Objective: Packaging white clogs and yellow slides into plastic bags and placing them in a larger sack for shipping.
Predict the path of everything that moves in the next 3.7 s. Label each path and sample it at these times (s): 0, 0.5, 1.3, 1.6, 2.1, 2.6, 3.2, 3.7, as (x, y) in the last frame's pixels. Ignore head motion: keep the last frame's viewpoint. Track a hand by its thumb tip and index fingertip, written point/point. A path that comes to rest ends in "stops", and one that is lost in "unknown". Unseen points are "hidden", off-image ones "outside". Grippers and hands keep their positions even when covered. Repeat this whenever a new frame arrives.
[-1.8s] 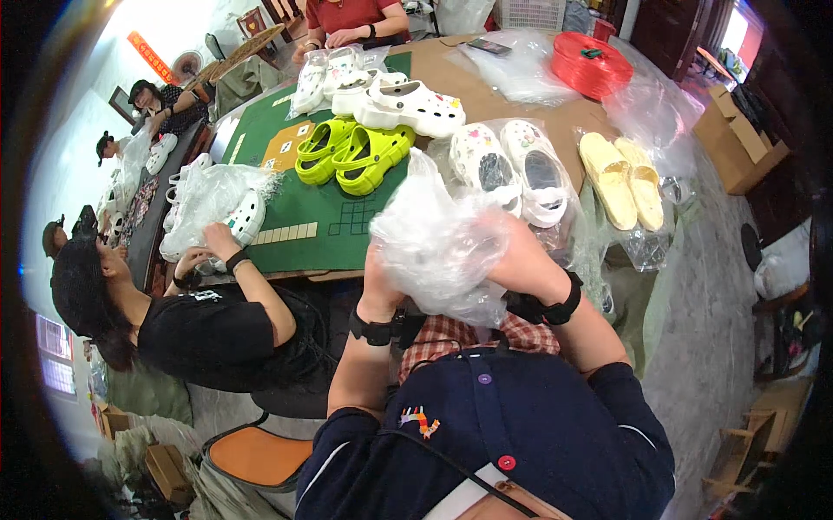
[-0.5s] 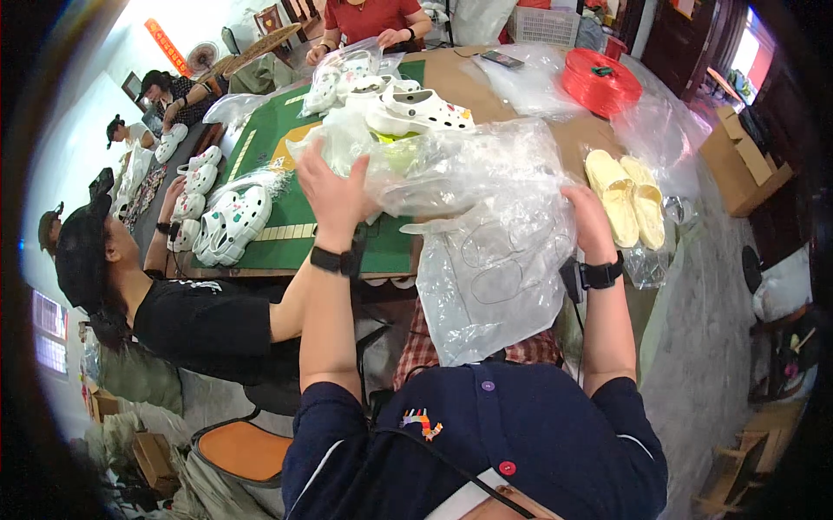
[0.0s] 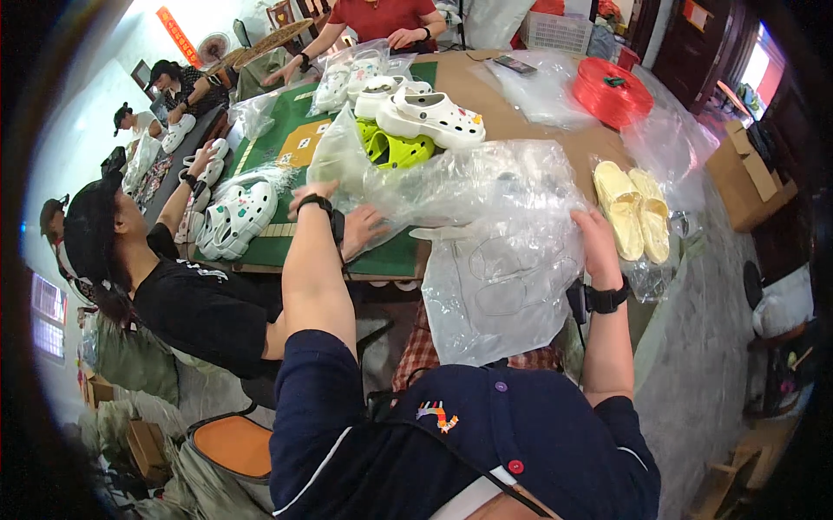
plastic bags with slipper print: (500, 253) (496, 252) (529, 251) (535, 247) (541, 190) (533, 138) (503, 66) (461, 105)
crumpled translucent plastic bag: (341, 159) (337, 167) (390, 194) (407, 168) (264, 123) (375, 173) (362, 198) (383, 168)
left hand: (353, 173)/(327, 178) (321, 214)/(319, 216) (365, 149)/(367, 135) (403, 157)/(412, 133) (253, 142)/(251, 130) (361, 166)/(358, 142) (343, 196)/(341, 166) (405, 177)/(390, 154)
right hand: (586, 216)/(579, 216) (570, 217)/(563, 215) (610, 196)/(590, 189) (602, 196)/(580, 189) (612, 140)/(605, 145) (622, 93)/(610, 89) (577, 17)/(568, 25) (516, 110)/(493, 102)

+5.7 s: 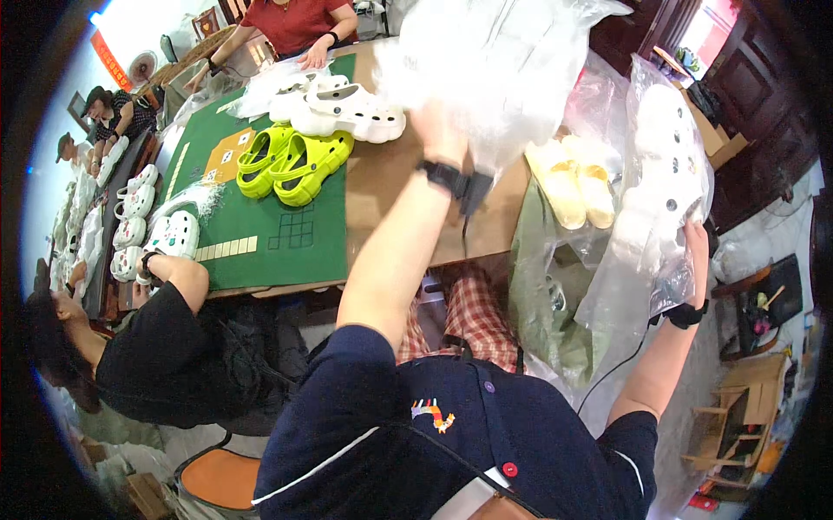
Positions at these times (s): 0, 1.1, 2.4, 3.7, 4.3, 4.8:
plastic bags with slipper print: (501, 65) (425, 205) (455, 191) stops
bagged pair of white clogs: (661, 182) (520, 188) (584, 290) (574, 287) stops
green woven sack: (553, 292) (553, 292) (534, 269) (579, 288) (556, 289) (566, 283)
left hand: (443, 85)/(445, 73) (399, 248)/(393, 219) (515, 362)/(529, 347) (570, 369)/(582, 367) (559, 353)/(565, 352) (568, 349)/(569, 344)
right hand: (684, 215)/(671, 220) (561, 204)/(554, 202) (576, 313)/(578, 308) (623, 281)/(641, 280) (607, 304)/(633, 309) (668, 272)/(663, 275)

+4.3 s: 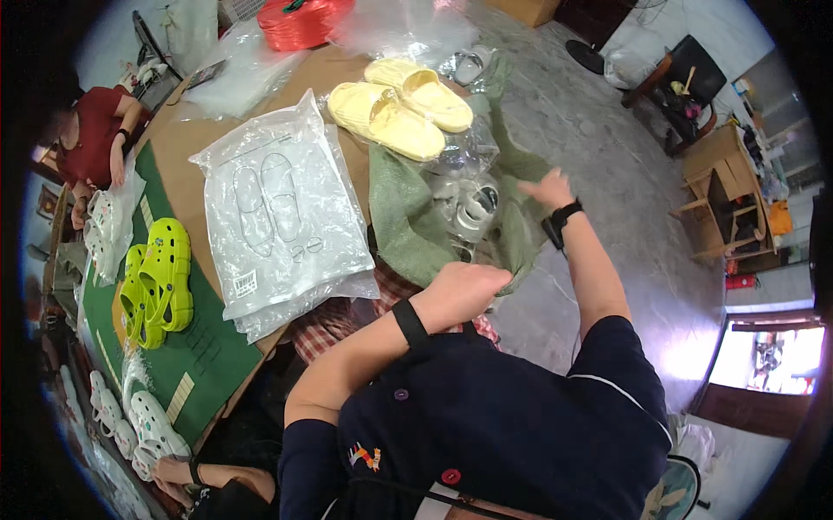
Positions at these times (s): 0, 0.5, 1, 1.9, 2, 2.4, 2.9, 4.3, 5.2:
plastic bags with slipper print: (280, 214) (280, 214) (280, 214) (260, 225) (259, 222) (232, 209) (164, 247) stops
pair of lime green clogs: (156, 282) (156, 282) (156, 282) (156, 282) (156, 282) (156, 282) (168, 272) (274, 198) (258, 219)
green woven sack: (449, 221) (458, 206) (461, 215) (427, 261) stops
left hand: (490, 290)/(495, 285) (497, 279)/(495, 273) (496, 290)/(488, 284) (241, 268)/(220, 262) (252, 276)/(231, 270) (191, 272)/(163, 276) (168, 272)/(157, 282) (303, 194)/(289, 198) (292, 287)/(223, 273)
right hand: (519, 190)/(549, 177) (563, 122)/(559, 127) (543, 135)/(548, 127) (319, 162)/(337, 137) (316, 159)/(334, 131) (273, 134)/(273, 112) (294, 210)/(274, 181) (314, 148)/(308, 136) (273, 215)/(279, 205)

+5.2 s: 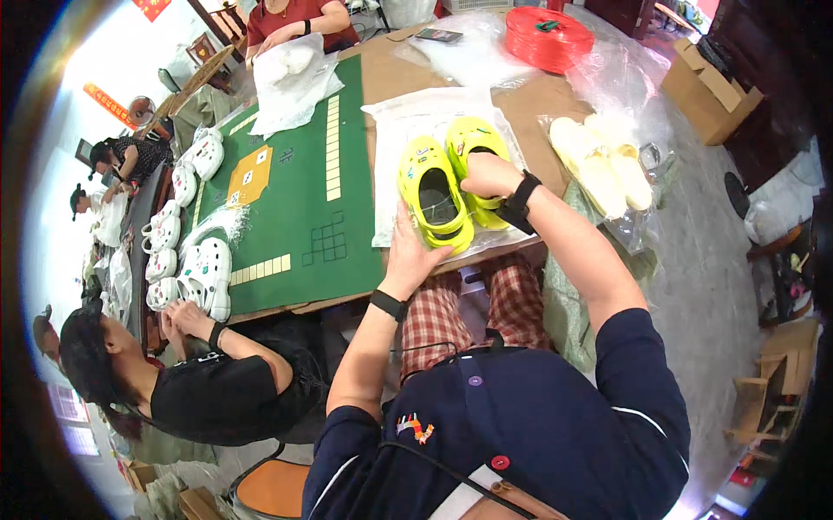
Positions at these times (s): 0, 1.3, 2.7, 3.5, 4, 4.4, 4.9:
plastic bags with slipper print: (423, 123) (419, 171) (424, 188) (453, 189) (445, 199) (455, 203) (446, 192)
pair of lime green clogs: (456, 179) (498, 184) (491, 139) (480, 120) stops
left hand: (449, 249)/(400, 200) (429, 232)/(424, 232) (445, 243)/(455, 232) (449, 270)/(463, 249) (438, 169)/(429, 147) (420, 158)/(394, 145) (455, 269)/(440, 233)
right hand: (469, 184)/(475, 180) (503, 197)/(518, 188) (507, 151)/(518, 147) (494, 118)/(494, 115) (484, 119)/(488, 116) (500, 121)/(508, 109) (501, 119)/(509, 108)

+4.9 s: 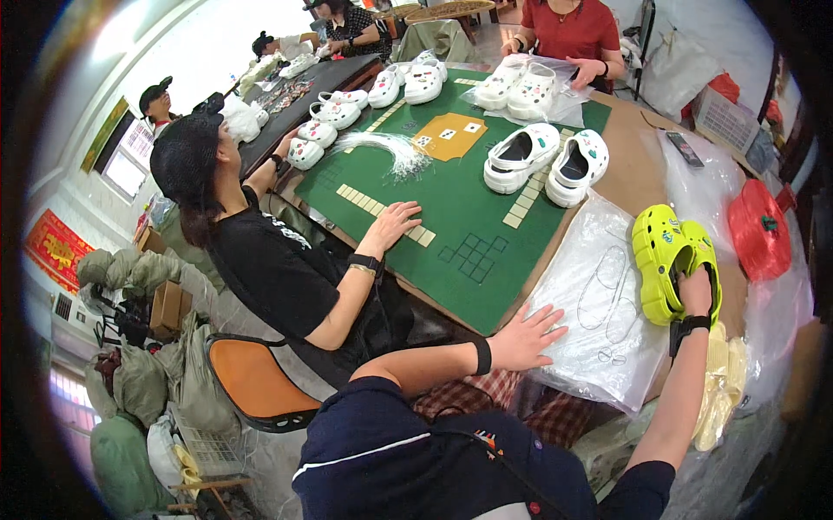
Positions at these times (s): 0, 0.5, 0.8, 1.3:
left hand: (548, 366)/(565, 329) (533, 381)/(555, 341) (530, 386)/(555, 341) (527, 388)/(555, 341)

